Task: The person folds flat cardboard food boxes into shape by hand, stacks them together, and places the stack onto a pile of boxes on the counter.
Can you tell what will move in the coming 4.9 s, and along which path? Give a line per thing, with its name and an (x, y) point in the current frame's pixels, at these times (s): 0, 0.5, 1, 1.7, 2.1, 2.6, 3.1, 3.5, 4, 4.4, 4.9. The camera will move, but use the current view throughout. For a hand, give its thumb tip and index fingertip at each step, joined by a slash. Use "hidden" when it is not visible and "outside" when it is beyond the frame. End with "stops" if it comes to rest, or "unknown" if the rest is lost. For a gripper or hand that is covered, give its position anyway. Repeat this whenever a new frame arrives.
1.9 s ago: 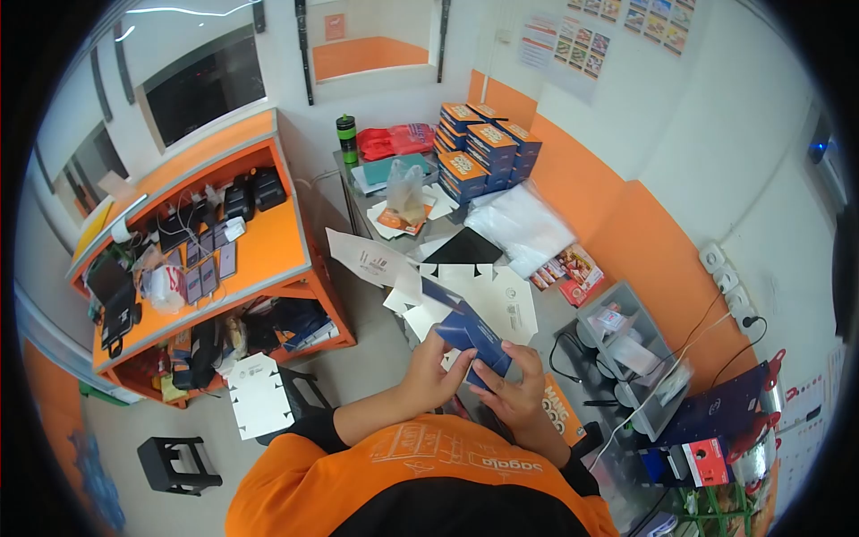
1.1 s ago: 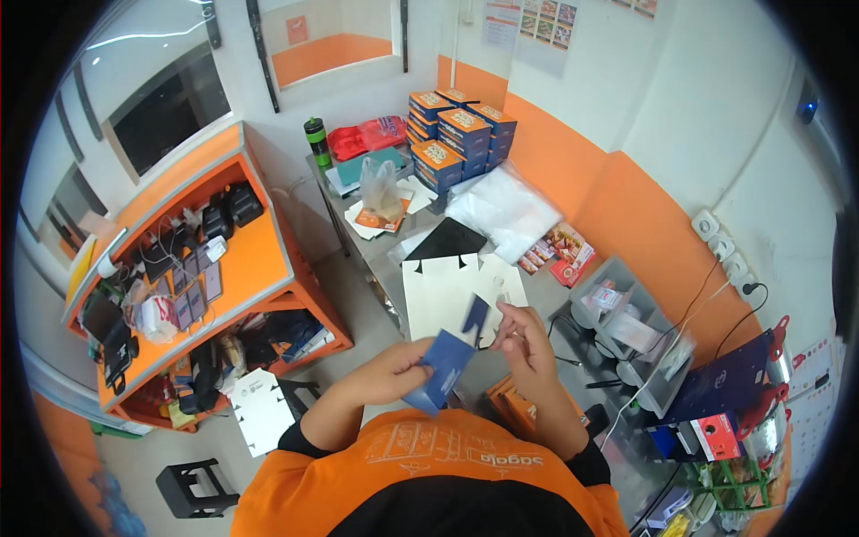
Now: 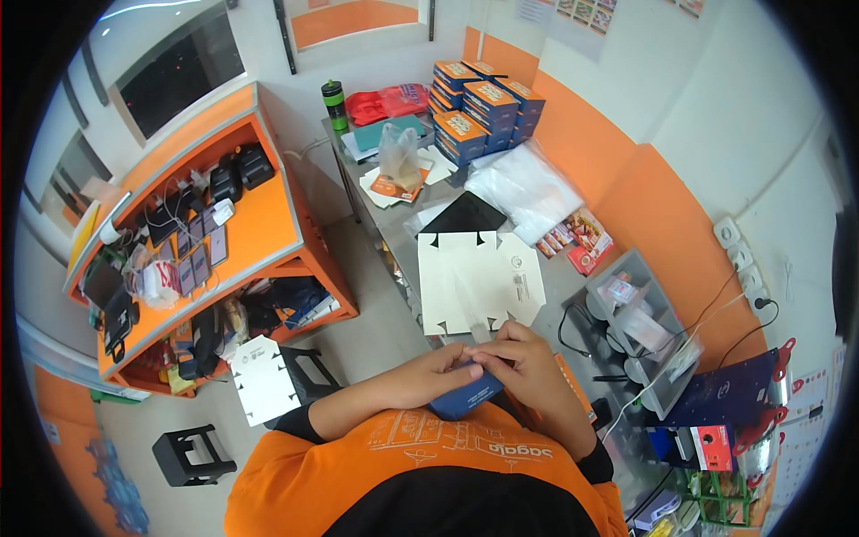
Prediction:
orange and navy Mang Katsu food box: (466, 387) (476, 290) (445, 361) (448, 394) (464, 383) (467, 373) (482, 301) (472, 292) (464, 299) (459, 302) (454, 307)
left hand: (476, 363)/(484, 365) (412, 341)/(435, 306) (421, 389)/(423, 371) (451, 389)/(457, 397) (461, 385)/(463, 390) (463, 370)/(461, 374) (470, 317)/(476, 300) (463, 303)/(467, 284) (484, 332)/(485, 305) (481, 345)/(487, 315) (478, 340)/(480, 320)
right hand: (480, 362)/(475, 351) (564, 309)/(548, 290) (466, 364)/(459, 344) (465, 395)/(455, 380) (477, 359)/(475, 349) (479, 361)/(482, 329) (471, 365)/(483, 337) (482, 380)/(499, 353) (490, 357)/(509, 329) (496, 366)/(496, 344) (499, 374)/(495, 350)

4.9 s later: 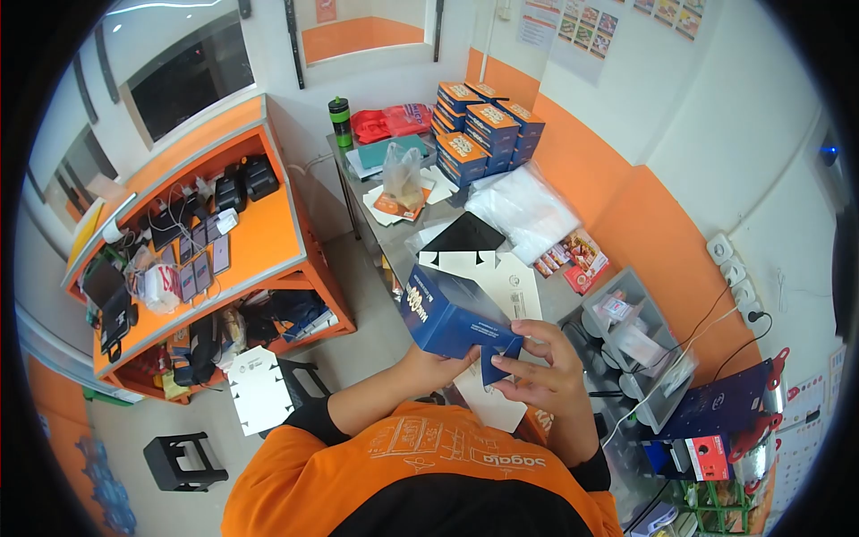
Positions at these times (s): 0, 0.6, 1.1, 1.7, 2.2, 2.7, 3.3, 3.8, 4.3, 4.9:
orange and navy Mang Katsu food box: (456, 320) (457, 330) (557, 278) (486, 301) (478, 314) (545, 340) (478, 354) (478, 365) (475, 379) (474, 374)
left hand: (478, 351)/(481, 333) (489, 365)/(499, 336) (457, 367)/(420, 259) (463, 317)/(456, 291) (460, 325)/(465, 320) (441, 315)/(455, 285) (465, 321)/(471, 314) (462, 296)/(462, 288) (468, 322)/(477, 315) (466, 310)/(478, 305)
right hand: (498, 384)/(496, 360) (490, 378)/(496, 357) (608, 306)/(607, 296) (540, 322)/(527, 313) (551, 314)/(547, 294) (595, 273)/(582, 275) (551, 301)/(529, 288) (536, 327)/(535, 298) (525, 330)/(518, 320) (527, 318)/(514, 325)

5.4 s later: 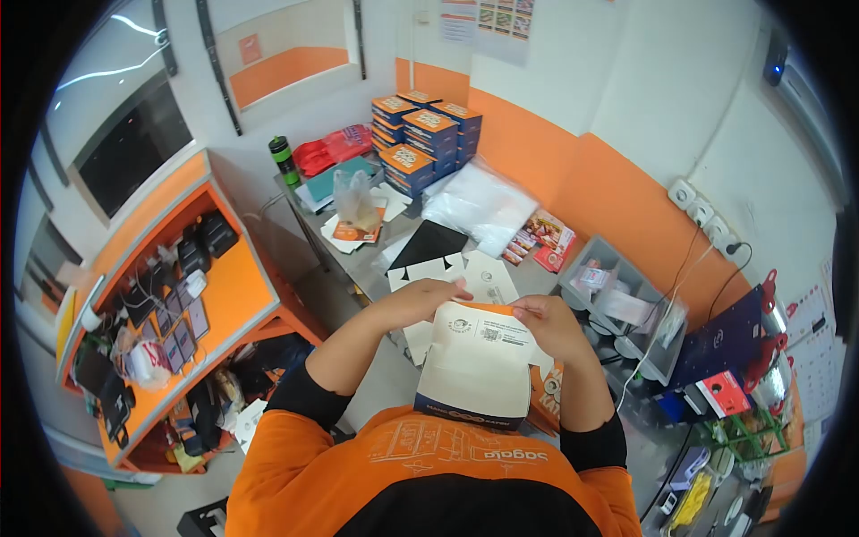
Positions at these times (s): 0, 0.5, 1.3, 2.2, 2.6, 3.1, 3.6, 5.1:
orange and navy Mang Katsu food box: (478, 362) (492, 351) (469, 352) (457, 308) (472, 299) (478, 308) (471, 317) (451, 338)
left hand: (465, 290)/(468, 297) (484, 280)/(494, 287) (446, 336)/(451, 333) (435, 341)/(420, 288) (436, 295)/(436, 259) (416, 302)/(414, 276) (416, 334)/(401, 296) (442, 298)/(438, 301)
right hand: (513, 311)/(508, 312) (550, 323)/(542, 319) (494, 381)/(514, 356) (479, 341)/(519, 297) (492, 333)/(541, 293) (524, 359)/(567, 322) (527, 369)/(583, 335) (490, 323)/(493, 317)

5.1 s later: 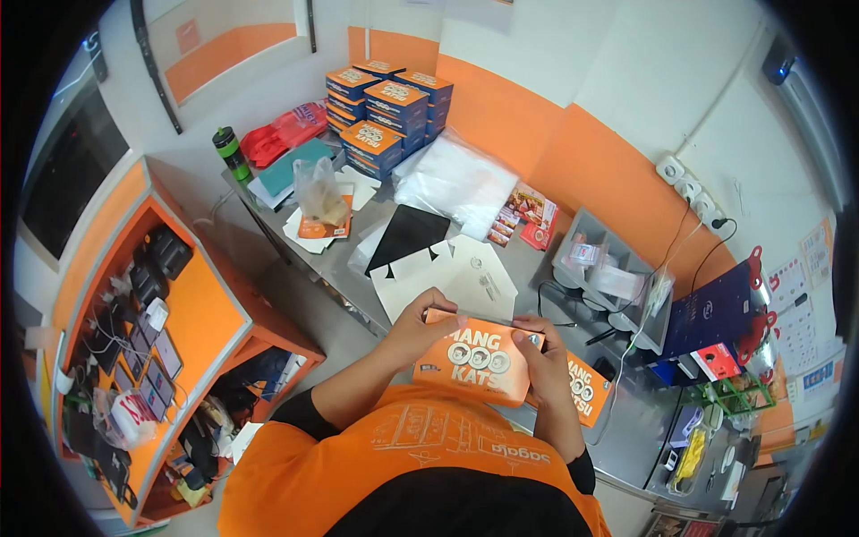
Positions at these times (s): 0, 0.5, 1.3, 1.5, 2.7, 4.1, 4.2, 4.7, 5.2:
orange and navy Mang Katsu food box: (475, 357) (466, 385) (459, 395) (465, 384) (448, 368) (460, 367) (459, 367) (454, 375) (454, 365)
left hand: (459, 315)/(453, 316) (446, 356)/(456, 352) (451, 377)/(440, 378) (458, 359)/(448, 356) (442, 345)/(437, 344) (439, 361)/(446, 359) (434, 361)/(444, 357) (424, 350)/(441, 333) (428, 354)/(426, 316)
right hand: (515, 335)/(516, 328) (501, 359)/(490, 360) (488, 387)/(473, 382) (493, 372)/(483, 372) (465, 394)/(471, 373) (483, 379)/(500, 344) (506, 364)/(509, 339) (503, 371)/(495, 364) (501, 372)/(491, 362)

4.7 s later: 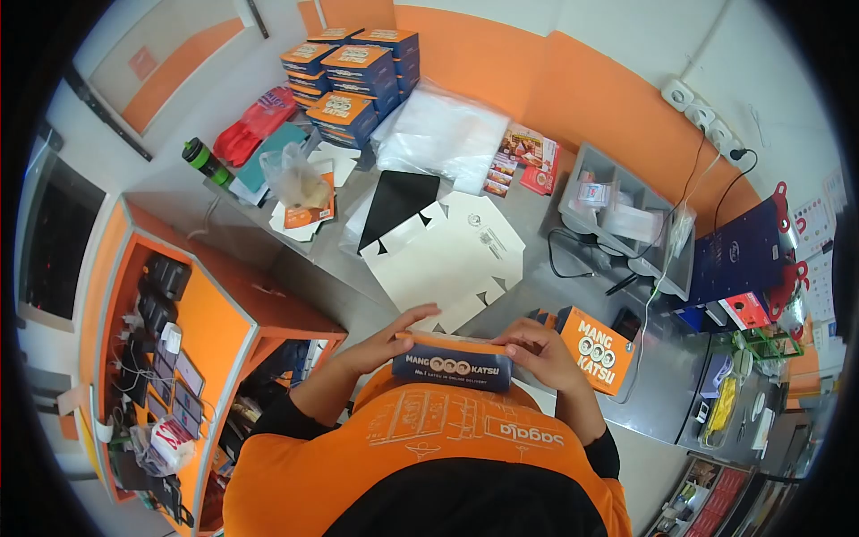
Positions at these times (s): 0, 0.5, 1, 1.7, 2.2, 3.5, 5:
orange and navy Mang Katsu food box: (452, 362) (452, 351) (452, 351) (498, 338) (618, 359) (581, 352) (338, 66)
stack of orange and navy Mang Katsu boxes: (592, 350) (592, 350) (592, 350) (592, 350) (592, 350) (570, 368) (328, 102)
left hand: (413, 342)/(437, 313) (422, 343)/(419, 295) (427, 340)/(433, 307) (440, 346)/(442, 274) (579, 352)/(577, 301) (541, 301)/(552, 312) (291, 54)/(326, 77)
right hand: (507, 352)/(497, 345) (505, 354)/(493, 343) (503, 376)/(489, 358) (538, 382)/(548, 341) (658, 399)/(654, 362) (622, 373)/(598, 354) (392, 78)/(368, 92)

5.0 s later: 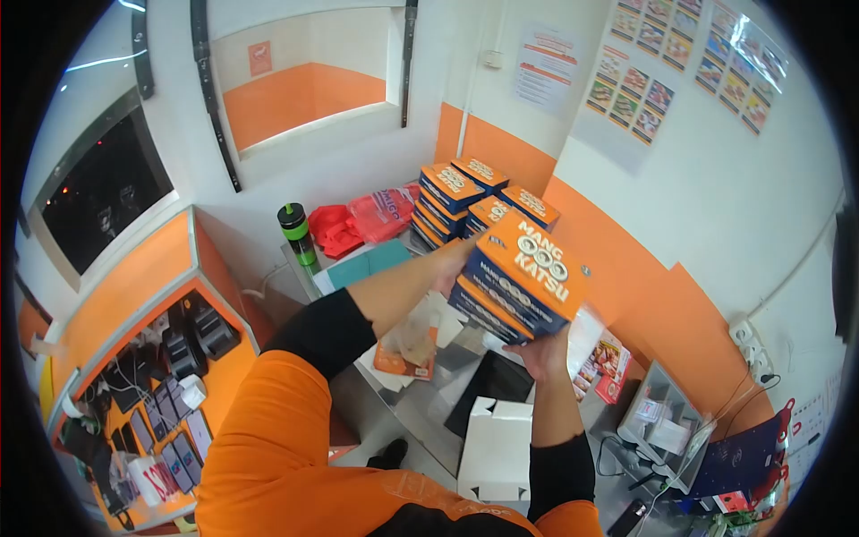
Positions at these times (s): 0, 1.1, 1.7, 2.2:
orange and navy Mang Katsu food box: (529, 268) (491, 206) (539, 154) (545, 177)
stack of orange and navy Mang Katsu boxes: (507, 306) (470, 237) (525, 177) (533, 203)
left hand: (491, 227)/(504, 265) (440, 172)/(457, 197) (502, 134)/(513, 148) (516, 159)/(521, 170)
right hand: (572, 309)/(532, 297) (531, 238)/(525, 244) (560, 175)/(550, 173) (570, 192)/(557, 191)

